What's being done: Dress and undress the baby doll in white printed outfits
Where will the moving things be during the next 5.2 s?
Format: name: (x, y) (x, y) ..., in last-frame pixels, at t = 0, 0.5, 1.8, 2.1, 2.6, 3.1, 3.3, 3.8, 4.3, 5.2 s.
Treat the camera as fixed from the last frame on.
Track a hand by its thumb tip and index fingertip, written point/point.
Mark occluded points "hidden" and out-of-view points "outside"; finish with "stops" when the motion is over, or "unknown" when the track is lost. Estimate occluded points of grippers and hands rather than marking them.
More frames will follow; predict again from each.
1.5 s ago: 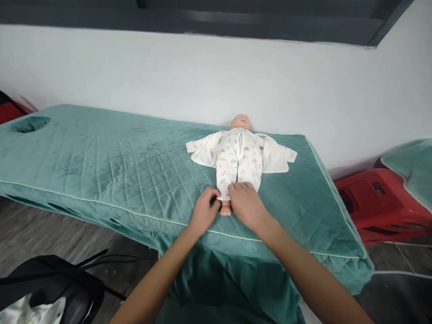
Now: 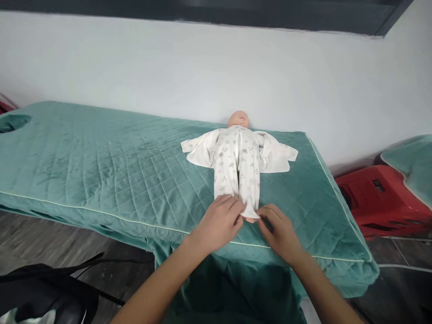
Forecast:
white printed baby pants: (237, 175) (237, 179) (238, 177) (240, 170) (240, 174) (238, 177) (238, 177) (238, 179) (238, 179) (236, 187)
left hand: (239, 214)/(242, 218) (227, 220)/(226, 213) (225, 176)/(229, 175) (234, 172)/(235, 168) (220, 171)/(225, 169) (213, 178)/(222, 181) (210, 177)/(219, 178) (217, 209)/(221, 200) (213, 211)/(217, 211) (190, 153)/(190, 155)
right hand: (258, 218)/(254, 217) (263, 197)/(261, 196) (249, 178)/(243, 173) (247, 168)/(244, 164) (248, 178)/(245, 173) (255, 187)/(251, 186) (264, 178)/(259, 177) (279, 169)/(283, 163) (280, 165)/(285, 161) (248, 165)/(247, 166)

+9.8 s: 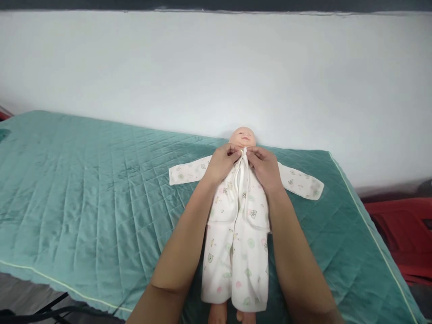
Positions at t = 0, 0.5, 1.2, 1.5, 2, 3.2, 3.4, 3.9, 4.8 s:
left hand: (242, 153)/(242, 154) (242, 155)/(242, 155) (242, 157)/(243, 150) (241, 159)/(241, 148) (239, 160)/(244, 150) (233, 154)/(241, 151) (233, 152)/(241, 149) (235, 156)/(244, 155) (238, 156)/(246, 155)
right hand: (247, 153)/(244, 153) (244, 157)/(244, 155) (244, 162)/(243, 157) (244, 161)/(244, 156) (246, 160)/(245, 156) (250, 159)/(238, 154) (249, 158)/(241, 150) (256, 159)/(245, 159) (248, 158)/(245, 157)

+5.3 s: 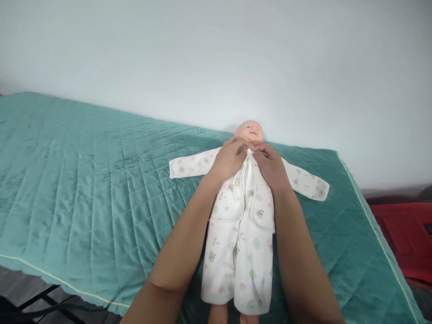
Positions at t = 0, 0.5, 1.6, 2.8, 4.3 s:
left hand: (243, 150)/(253, 151) (244, 150)/(254, 153) (245, 162)/(250, 162) (249, 168)/(253, 171) (248, 172)/(243, 166)
right hand: (255, 153)/(252, 152) (254, 151)/(256, 151) (252, 167)/(259, 170) (255, 169)/(254, 167) (243, 178)/(248, 168)

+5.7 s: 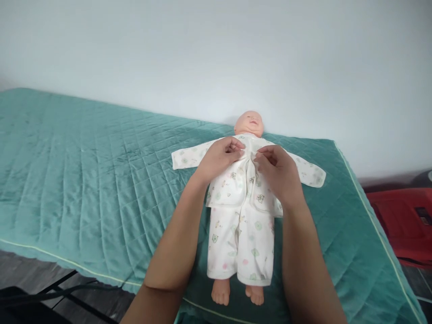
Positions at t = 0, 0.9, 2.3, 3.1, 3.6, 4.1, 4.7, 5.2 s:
left hand: (245, 153)/(244, 153) (249, 178)/(246, 182) (252, 176)/(248, 178) (248, 181)/(251, 179) (245, 180)/(250, 178) (244, 181)/(250, 180) (243, 180)/(248, 174) (245, 179)/(249, 171)
right hand: (258, 156)/(258, 155) (257, 177)/(267, 191) (252, 171)/(255, 188) (256, 167)/(255, 178) (255, 167)/(254, 178) (256, 167)/(255, 178) (256, 167)/(254, 178) (247, 173)/(252, 173)

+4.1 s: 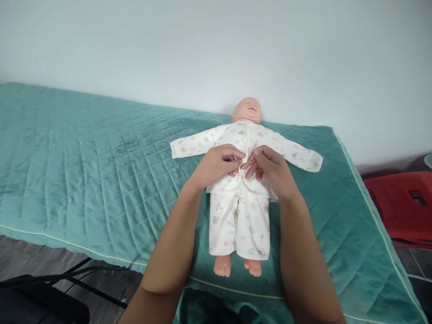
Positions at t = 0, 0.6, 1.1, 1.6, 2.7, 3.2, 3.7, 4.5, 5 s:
left hand: (242, 164)/(247, 163) (241, 164)/(246, 158) (242, 162)/(246, 154) (243, 152)/(242, 150) (248, 140)/(247, 139) (245, 141)/(247, 141) (243, 143)/(247, 141) (242, 141)/(244, 144) (242, 142)/(250, 141)
right hand: (253, 149)/(252, 161) (252, 149)/(251, 161) (244, 156)/(249, 157) (246, 155)/(250, 156) (249, 148)/(251, 141) (253, 145)/(252, 139) (250, 148)/(251, 139) stops

